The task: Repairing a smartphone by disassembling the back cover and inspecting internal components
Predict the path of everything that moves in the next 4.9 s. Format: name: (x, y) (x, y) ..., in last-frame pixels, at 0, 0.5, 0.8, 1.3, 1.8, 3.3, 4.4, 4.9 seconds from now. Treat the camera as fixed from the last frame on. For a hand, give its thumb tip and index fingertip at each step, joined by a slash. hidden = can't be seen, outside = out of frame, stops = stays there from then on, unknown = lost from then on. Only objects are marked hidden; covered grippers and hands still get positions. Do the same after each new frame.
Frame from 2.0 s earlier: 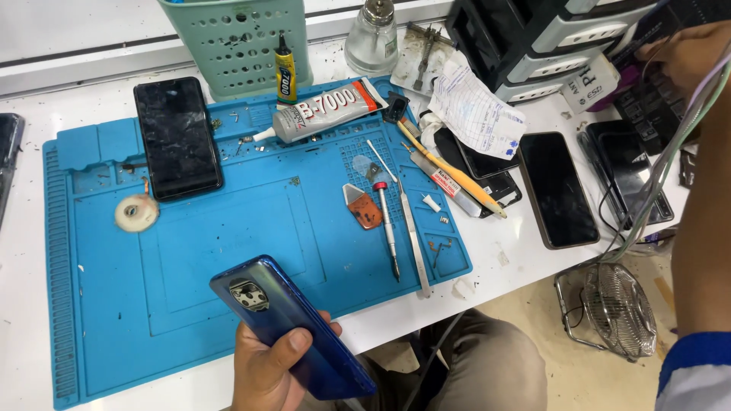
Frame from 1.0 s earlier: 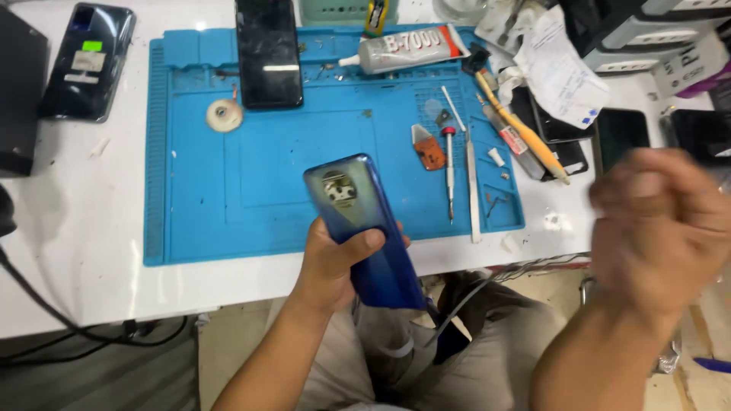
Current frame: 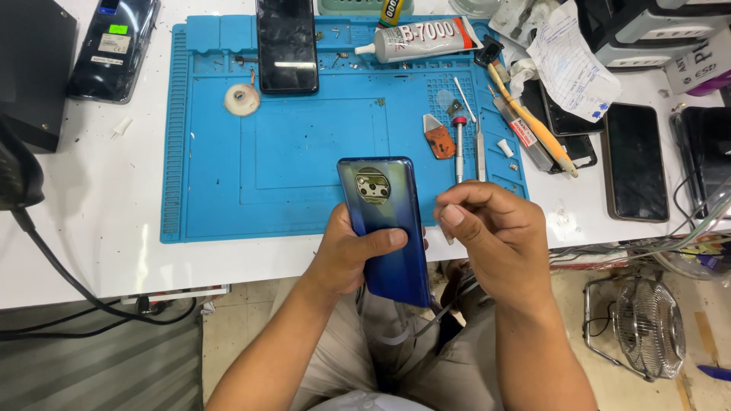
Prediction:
blue smartphone: (386, 231) (399, 231) (399, 229) (400, 230) (404, 241) (405, 239) (394, 252) (387, 249)
grey charging cable with strap: (394, 337) (406, 329) (401, 326) (399, 325) (397, 324) (395, 329) (377, 367) (374, 371)
left hand: (413, 243)/(412, 207) (421, 237)/(420, 209) (418, 232)/(417, 208) (422, 235)/(417, 214) (426, 250)/(425, 228) (424, 245)/(424, 226) (426, 261)/(418, 244) (408, 249)/(409, 231)
right hand: (448, 209)/(442, 200) (447, 188)/(446, 181) (446, 181)/(446, 171) (440, 178)/(446, 168) (447, 194)/(442, 179) (436, 208)/(441, 170) (439, 184)/(427, 171) (414, 205)/(412, 161)

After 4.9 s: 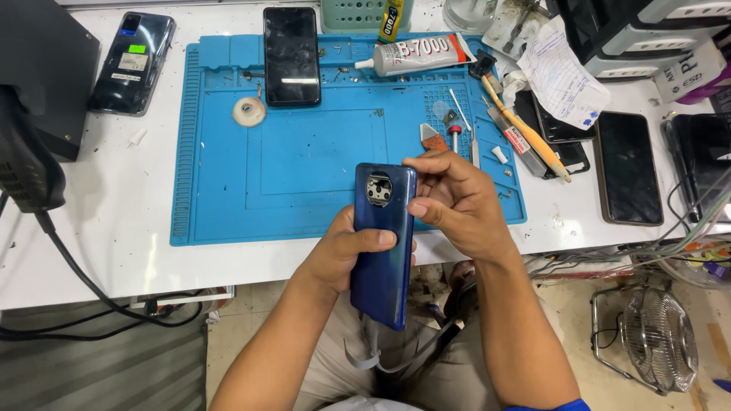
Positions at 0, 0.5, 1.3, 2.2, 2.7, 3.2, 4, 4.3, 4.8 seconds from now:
blue smartphone: (383, 245) (379, 239) (397, 248) (358, 253) (365, 255) (384, 243) (392, 234) stops
grey charging cable with strap: (370, 361) (375, 361) (399, 376) (484, 292) (485, 296) (455, 324) (411, 348) stops
left hand: (402, 244)/(404, 228) (395, 240)/(400, 214) (423, 253)/(411, 231) (375, 258)/(358, 236) (380, 251)/(372, 227) (398, 238)/(396, 214) (420, 233)/(406, 212) stops
right hand: (408, 204)/(407, 163) (395, 224)/(398, 153) (486, 226)/(487, 172) outside outside (713, 162)/(729, 138) (456, 222)/(454, 219) (436, 231)/(435, 227) (431, 229)/(432, 225)

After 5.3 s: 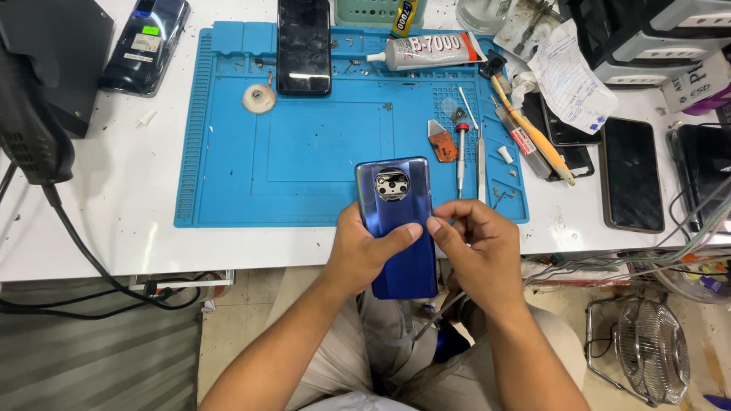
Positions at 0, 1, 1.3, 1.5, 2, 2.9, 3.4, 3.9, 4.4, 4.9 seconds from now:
blue smartphone: (397, 228) (392, 242) (388, 245) (392, 248) (415, 311) (442, 206) (425, 239) (391, 217) (372, 214) (364, 216)
grey charging cable with strap: (411, 340) (379, 361) (368, 366) (357, 365) (295, 378) (335, 117) (304, 226) (256, 228) (247, 241) (242, 250)
left hand: (425, 227)/(412, 209) (421, 242)/(414, 219) (412, 243)/(412, 224) (413, 245)/(417, 227) (446, 333)/(440, 308) (338, 186)/(354, 244) (433, 209)/(480, 227) (390, 201)/(415, 169) (368, 202)/(402, 184) (361, 197)/(373, 173)
right hand: (434, 222)/(439, 214) (420, 238)/(416, 212) (416, 225)/(406, 218) (418, 233)/(413, 220) (498, 281)/(445, 273) (506, 241)/(495, 222) (495, 263)/(469, 239) (430, 298)/(426, 282) (427, 291)/(417, 280) (417, 281)/(408, 273)

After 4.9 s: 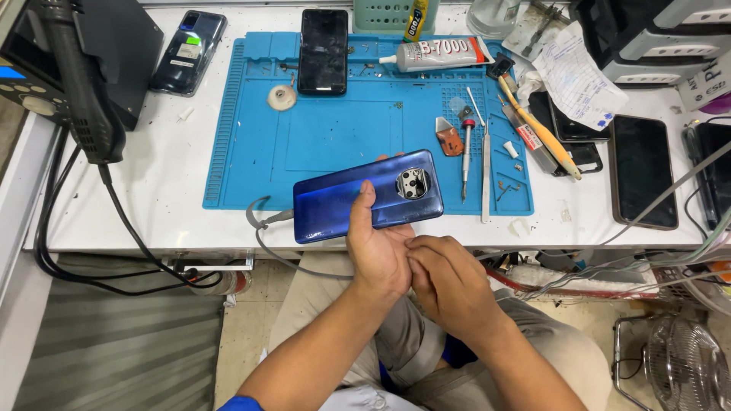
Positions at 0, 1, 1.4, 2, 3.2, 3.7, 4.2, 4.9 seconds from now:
blue smartphone: (368, 198) (398, 211) (395, 209) (392, 199) (357, 225) (378, 203) (388, 206) (390, 209)
grey charging cable with strap: (256, 223) (293, 151) (317, 147) (320, 128) (267, 132) (309, 96) (323, 84) (324, 83)
left hand: (364, 179)/(378, 159) (419, 214)/(436, 177) (404, 206)/(426, 179) (398, 201)/(415, 182) (379, 240)/(353, 213) (387, 225)/(382, 189) (400, 235)/(399, 200) (411, 230)/(400, 197)
right hand: (414, 258)/(406, 250) (504, 249)/(507, 249) (493, 275)/(483, 230) (537, 269)/(537, 247) (729, 155)/(709, 153) unknown

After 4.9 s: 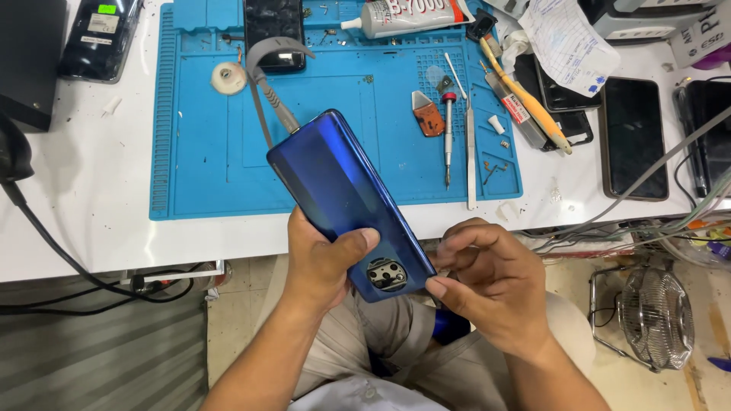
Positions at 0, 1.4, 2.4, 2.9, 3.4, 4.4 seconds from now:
blue smartphone: (349, 207) (376, 184) (374, 186) (375, 230) (394, 263) (403, 262)
grey charging cable with strap: (254, 64) (313, 75) (300, 77) (307, 75) (374, 129) (403, 139)
left hand: (373, 230)/(360, 191) (420, 218)/(385, 188) (413, 215)/(381, 187) (421, 284)/(381, 216) (427, 298)/(402, 255) (430, 293)/(411, 257)
right hand: (432, 282)/(449, 247) (488, 245)/(492, 236) (478, 253)/(476, 249) (472, 256)/(469, 240) (471, 235)/(467, 230) (448, 219)/(454, 210)

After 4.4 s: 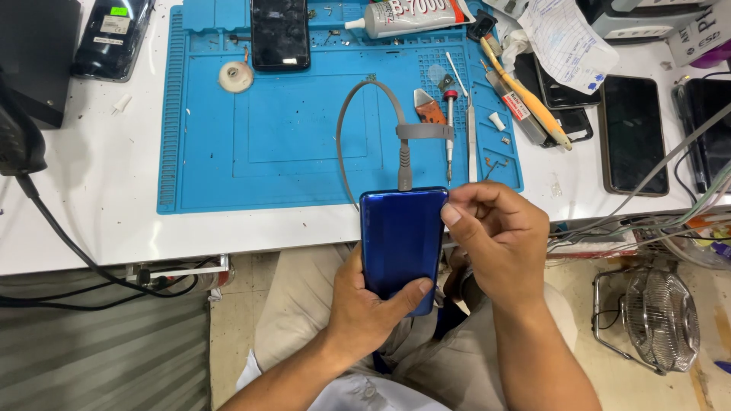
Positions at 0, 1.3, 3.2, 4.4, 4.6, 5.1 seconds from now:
blue smartphone: (402, 250) (393, 264) (365, 227) (369, 233) stops
grey charging cable with strap: (402, 129) (411, 108) (331, 83) (330, 90) (331, 90) (335, 93)
left hand: (429, 280)/(411, 246) (405, 292)/(403, 249) (389, 239)/(385, 209) (404, 249)/(386, 206) stops
right hand: (446, 208)/(452, 199) (697, 182)/(707, 165) unknown

